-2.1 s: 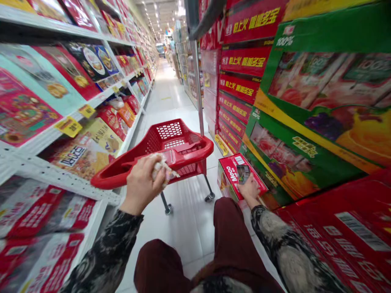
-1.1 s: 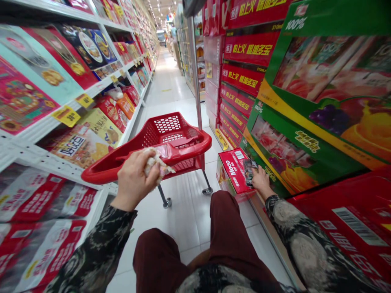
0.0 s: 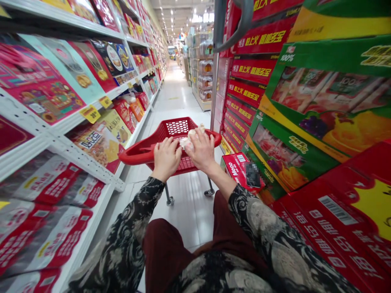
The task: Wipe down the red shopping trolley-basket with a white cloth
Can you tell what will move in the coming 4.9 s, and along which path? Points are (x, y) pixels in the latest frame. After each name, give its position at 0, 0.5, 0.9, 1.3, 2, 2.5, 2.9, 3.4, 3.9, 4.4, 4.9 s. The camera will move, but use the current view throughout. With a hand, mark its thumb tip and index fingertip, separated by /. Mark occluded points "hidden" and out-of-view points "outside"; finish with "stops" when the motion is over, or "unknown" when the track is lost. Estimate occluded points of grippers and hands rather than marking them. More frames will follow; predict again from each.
white patterned cloth: (192, 139) (220, 131) (219, 132) (194, 138) (196, 143) (198, 141) (193, 140) (192, 141) (197, 140) (203, 140) (197, 142)
left hand: (179, 146)/(179, 140) (178, 153)/(178, 143) (190, 157)/(191, 145) (186, 155)/(188, 146) (184, 156)/(186, 146) (187, 155)/(187, 145) (183, 156)/(184, 146) (181, 158)/(181, 144) (182, 159)/(186, 147) stops
right hand: (186, 145)/(188, 135) (215, 139)/(212, 134) (214, 141)/(212, 135) (189, 150)/(186, 144) (195, 150)/(192, 143) (194, 149)/(191, 142) (187, 152)/(185, 142) (181, 153)/(181, 144) (192, 150)/(189, 144) (213, 135)/(207, 130) (187, 155)/(185, 145)

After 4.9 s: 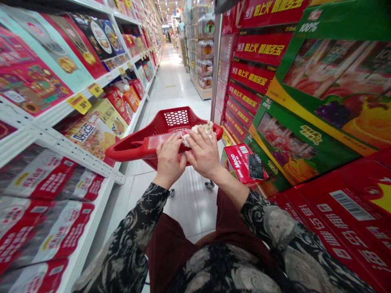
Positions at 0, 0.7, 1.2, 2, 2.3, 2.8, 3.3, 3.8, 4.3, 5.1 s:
white patterned cloth: (199, 133) (199, 131) (226, 119) (178, 130) (169, 137) (182, 130) (182, 132) (149, 134) (160, 144) (175, 150)
left hand: (182, 153)/(186, 140) (182, 152)/(186, 139) (186, 151)/(186, 136) (179, 135)/(176, 121) (174, 142)/(174, 130) (187, 136)/(186, 124) (186, 137)/(186, 125) (151, 137)/(151, 136) (164, 150)/(164, 138) (179, 159)/(177, 144)
right hand: (188, 148)/(185, 137) (191, 144)/(185, 137) (227, 120)/(222, 113) (198, 133)/(192, 122) (206, 135)/(201, 122) (198, 141)/(192, 132) (196, 142)/(190, 132) (195, 140)/(190, 132) (205, 128)/(201, 119) (186, 142)/(180, 136)

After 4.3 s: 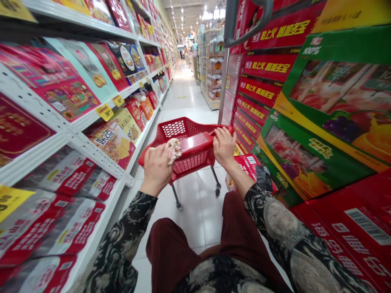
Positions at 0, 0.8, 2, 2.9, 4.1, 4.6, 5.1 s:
red shopping trolley: (185, 145) (182, 140) (187, 148) (175, 154) (177, 162) stops
white patterned cloth: (173, 151) (186, 156) (202, 158) (191, 154) (179, 163) (148, 170) (174, 165)
left hand: (176, 156)/(176, 145) (189, 165)/(188, 151) (208, 163)/(207, 155) (196, 159)/(194, 148) (180, 167)/(180, 157) (153, 174)/(153, 165) (176, 169)/(175, 159)
right hand: (214, 138)/(210, 130) (196, 150)/(191, 144) (219, 144)/(214, 136) (214, 154)/(209, 147) (204, 165)/(200, 155) stops

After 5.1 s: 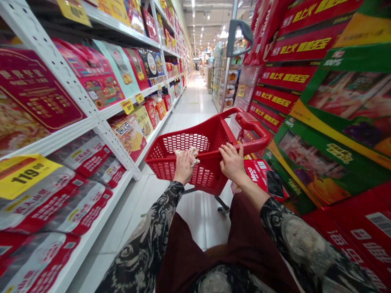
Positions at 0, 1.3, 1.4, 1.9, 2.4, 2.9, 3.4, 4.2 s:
red shopping trolley: (195, 155) (200, 155) (199, 155) (204, 154) stops
white patterned cloth: (191, 156) (224, 151) (228, 151) (219, 152) (225, 166) (220, 168) (228, 167) (227, 157)
left hand: (193, 160)/(192, 151) (225, 157)/(224, 145) (227, 157)/(227, 145) (222, 157)/(220, 149) (227, 169)/(222, 160) (225, 169)/(220, 162) (221, 162)/(220, 157) (219, 160)/(220, 158)
right hand: (223, 159)/(218, 149) (235, 158)/(232, 144) (237, 157)/(234, 143) (227, 160)/(226, 147) (233, 161)/(231, 156) (217, 180)/(218, 160) (230, 169)/(222, 162) (227, 162)/(226, 153)

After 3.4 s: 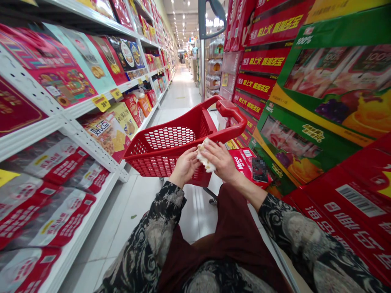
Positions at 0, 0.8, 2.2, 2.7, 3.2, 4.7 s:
white patterned cloth: (206, 156) (203, 146) (201, 148) (200, 158) (191, 157) (186, 148)
left hand: (198, 152)/(199, 147) (197, 150)/(199, 149) (189, 170)/(188, 158) (189, 172)/(188, 159) (186, 172)/(186, 161) (177, 171)/(173, 159)
right hand: (209, 158)/(200, 152) (203, 151)/(201, 141) (203, 156)/(193, 153) (199, 165)/(192, 162) (190, 165)/(184, 160) (186, 157)/(179, 151)

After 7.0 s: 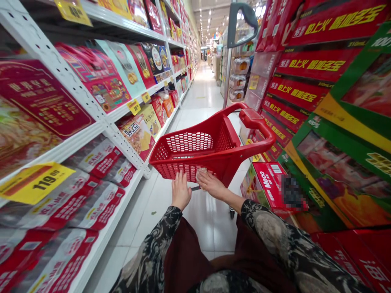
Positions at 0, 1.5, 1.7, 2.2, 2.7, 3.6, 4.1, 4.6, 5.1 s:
white patterned cloth: (202, 174) (169, 167) (171, 169) (155, 167) (166, 175) (188, 171) (197, 165) (218, 156) (235, 152)
left hand: (187, 187)/(186, 173) (166, 196)/(164, 181) (163, 196)/(162, 182) (156, 197)/(154, 184) (160, 197)/(158, 183) (176, 194)/(175, 178) (190, 189)/(191, 174) (201, 185)/(201, 170) (207, 184)/(208, 169)
right hand: (201, 185)/(196, 181) (173, 177)/(165, 174) (172, 179)/(166, 176) (156, 177)/(150, 174) (168, 185)/(163, 182) (190, 181)/(184, 177) (199, 175)/(191, 169) (218, 168)/(209, 161) (235, 167)/(225, 158)

